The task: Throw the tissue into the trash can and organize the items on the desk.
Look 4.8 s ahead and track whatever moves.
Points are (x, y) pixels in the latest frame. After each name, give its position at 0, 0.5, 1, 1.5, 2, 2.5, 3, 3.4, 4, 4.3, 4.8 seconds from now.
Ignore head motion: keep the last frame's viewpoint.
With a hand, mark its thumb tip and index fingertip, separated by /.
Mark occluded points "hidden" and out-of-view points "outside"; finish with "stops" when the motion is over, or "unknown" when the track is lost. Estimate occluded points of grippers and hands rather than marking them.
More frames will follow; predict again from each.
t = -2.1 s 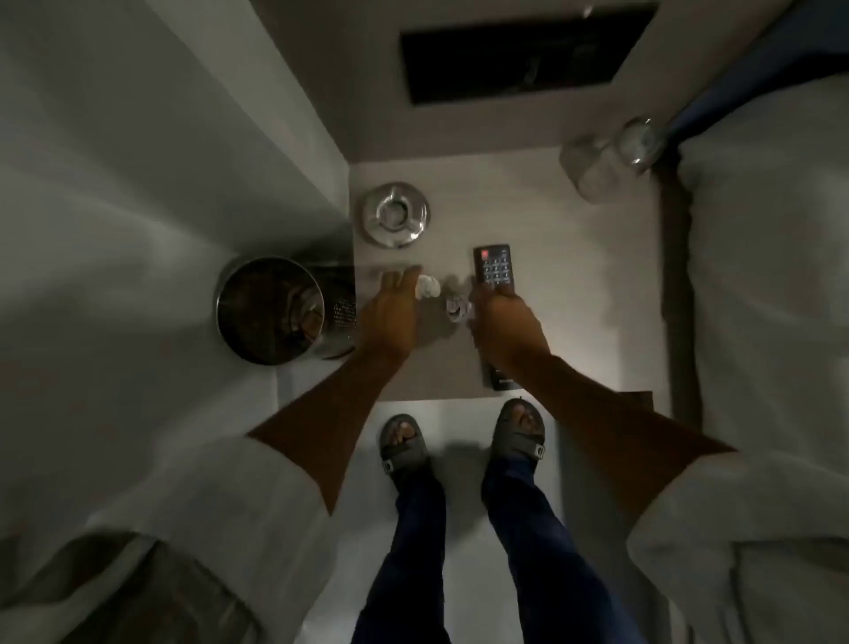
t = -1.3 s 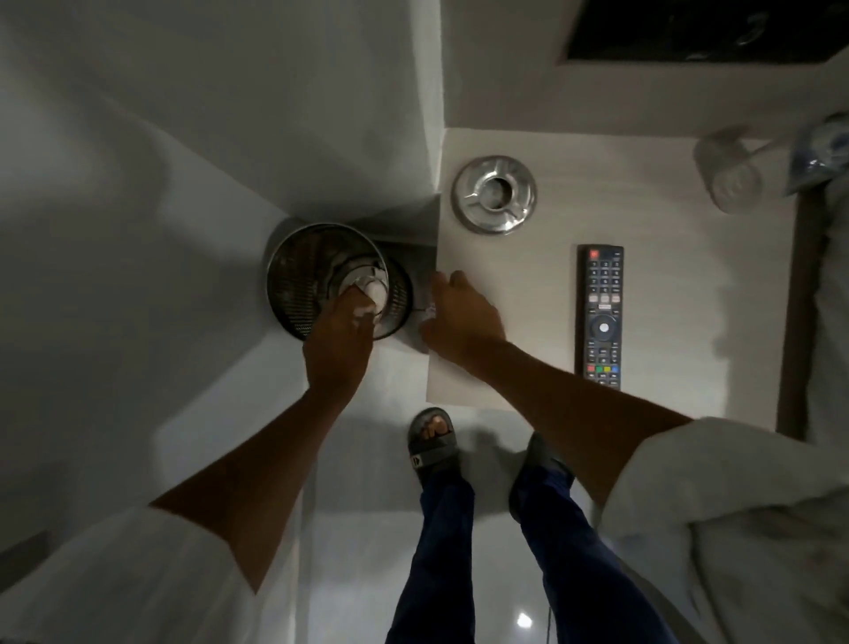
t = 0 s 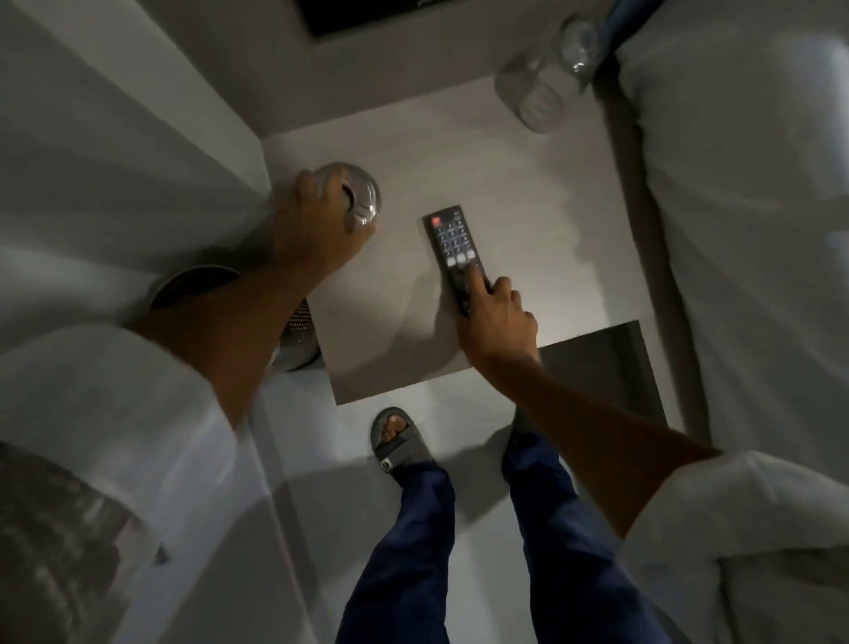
round steel ashtray: (345, 198) (538, 300) outside outside outside outside outside outside outside hidden hidden
black remote control: (463, 274) (648, 354) outside outside outside outside outside outside outside hidden hidden
clear drinking glass: (558, 76) (558, 76) (558, 76) (558, 76) (558, 76) (600, 135) outside outside outside hidden hidden
left hand: (367, 225)/(336, 177) (569, 345)/(537, 267) outside outside (644, 128)/(630, 38) (614, 139)/(601, 90) outside outside outside (536, 436)/(477, 383) outside
right hand: (460, 314)/(471, 266) (613, 378)/(652, 346) outside outside (678, 225)/(673, 191) (679, 226)/(690, 192) outside outside outside (695, 386)/(690, 325) outside

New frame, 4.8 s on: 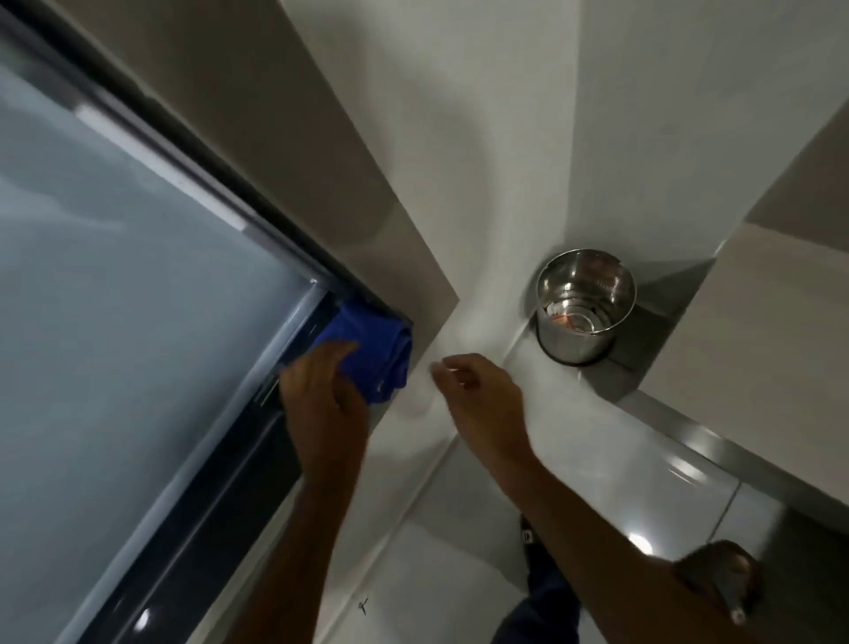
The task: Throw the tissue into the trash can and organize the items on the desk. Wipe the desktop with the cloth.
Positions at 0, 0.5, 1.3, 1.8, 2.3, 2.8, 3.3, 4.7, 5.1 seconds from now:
folded blue cloth: (365, 349) (431, 369) outside outside (800, 401) outside outside outside outside
left hand: (339, 376)/(346, 356) (405, 370)/(387, 352) (844, 485)/outside (735, 387)/(741, 349) (735, 381)/(739, 347) (730, 379)/(733, 348) (727, 379)/(734, 346) (730, 387)/(735, 349) (734, 391)/(738, 350)
right hand: (436, 365)/(439, 366) (448, 362)/(465, 363) outside outside (754, 395)/(790, 376) outside (836, 459)/outside outside outside

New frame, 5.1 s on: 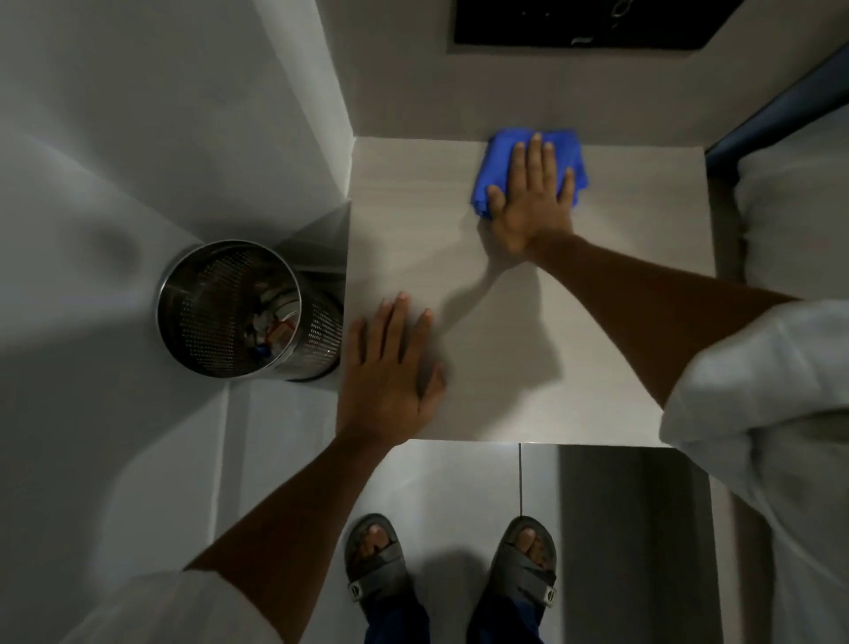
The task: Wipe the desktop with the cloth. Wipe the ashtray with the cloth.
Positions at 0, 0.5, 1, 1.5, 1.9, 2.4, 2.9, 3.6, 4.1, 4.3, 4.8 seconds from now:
round steel ashtray: hidden hidden hidden outside outside outside outside (496, 373) (404, 209) (407, 181) (405, 191)
folded blue cloth: (531, 174) (386, 262) (424, 435) (614, 625) outside outside outside (549, 475) (600, 411) (656, 463) (841, 546)
left hand: (437, 366)/(420, 312) (364, 409)/(344, 371) (410, 428)/(387, 404) (583, 597)/(550, 517) outside outside outside (435, 406)/(440, 361) (385, 217)/(391, 201) (410, 224)/(393, 180) (482, 301)/(488, 264)
right hand: (495, 186)/(524, 148) (358, 294)/(363, 239) (430, 414)/(412, 410) (646, 642)/(619, 582) outside outside outside (564, 594)/(488, 453) (582, 446)/(600, 363) (632, 481)/(642, 416) (842, 533)/outside

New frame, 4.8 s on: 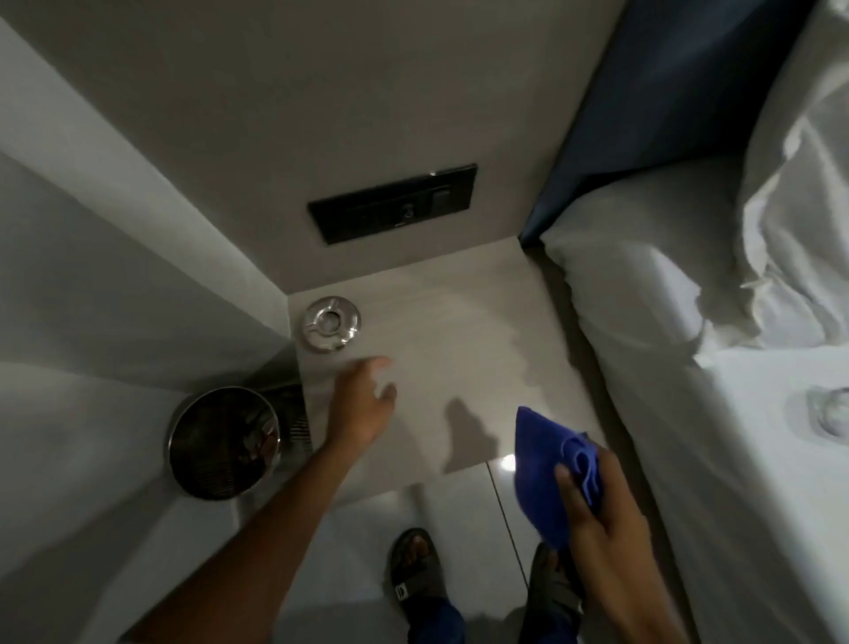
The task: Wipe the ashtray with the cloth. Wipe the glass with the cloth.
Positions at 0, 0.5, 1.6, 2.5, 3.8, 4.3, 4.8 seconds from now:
clear drinking glass: (833, 413) (833, 413) (645, 451) (456, 497) (462, 281) (494, 262) (499, 266)
folded blue cloth: (553, 471) (845, 569) (807, 491) (533, 591) (667, 455) (679, 460) (714, 481)
left hand: (391, 389)/(389, 364) (809, 501)/(783, 456) (712, 458)/(708, 439) (430, 492)/(493, 493) (485, 299)/(465, 276) (512, 270)/(508, 248) (554, 332)/(547, 282)
right hand: (553, 465)/(556, 443) outside (789, 549)/(832, 456) outside/(503, 579) (669, 453)/(674, 404) (682, 465)/(693, 414) (729, 478)/(731, 444)

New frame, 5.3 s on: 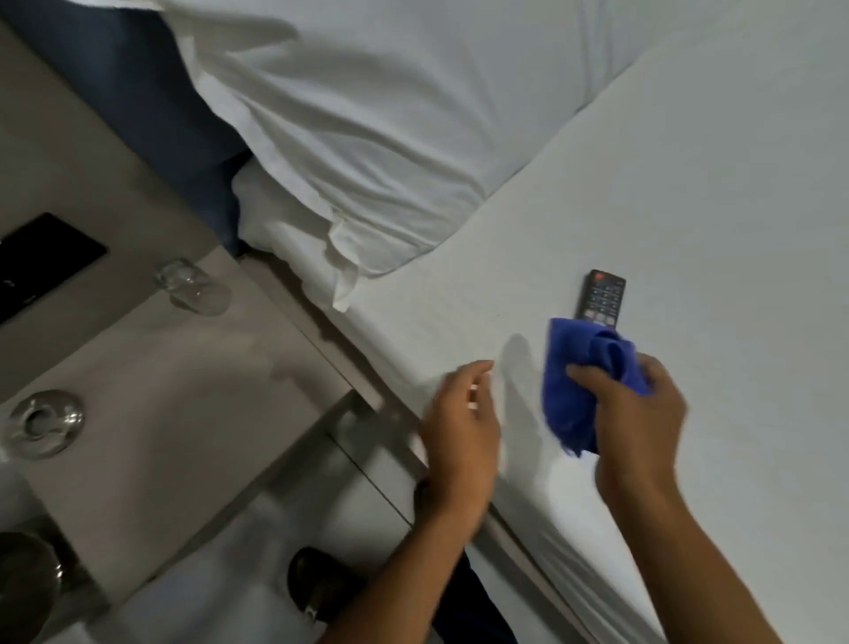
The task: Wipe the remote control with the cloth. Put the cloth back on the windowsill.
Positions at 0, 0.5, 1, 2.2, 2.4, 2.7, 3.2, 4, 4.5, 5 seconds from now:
black remote control: (594, 319) (575, 372) (338, 430) (26, 583) (12, 563) (144, 485) (178, 432) (187, 446) stops
folded blue cloth: (590, 381) (678, 370) (358, 366) (7, 522) (33, 584) (164, 560) (255, 462) outside hidden hidden
left hand: (490, 381)/(497, 364) (582, 397)/(571, 379) (326, 423)/(366, 414) (36, 571)/(78, 527) (23, 559)/(68, 529) (149, 489)/(137, 475) (208, 434)/(167, 447) outside unknown
right hand: (572, 369)/(598, 354) (665, 370)/(693, 364) (363, 412)/(333, 357) (45, 568)/outside (63, 632)/outside (181, 571)/(145, 543) (265, 459)/(232, 450) outside unknown

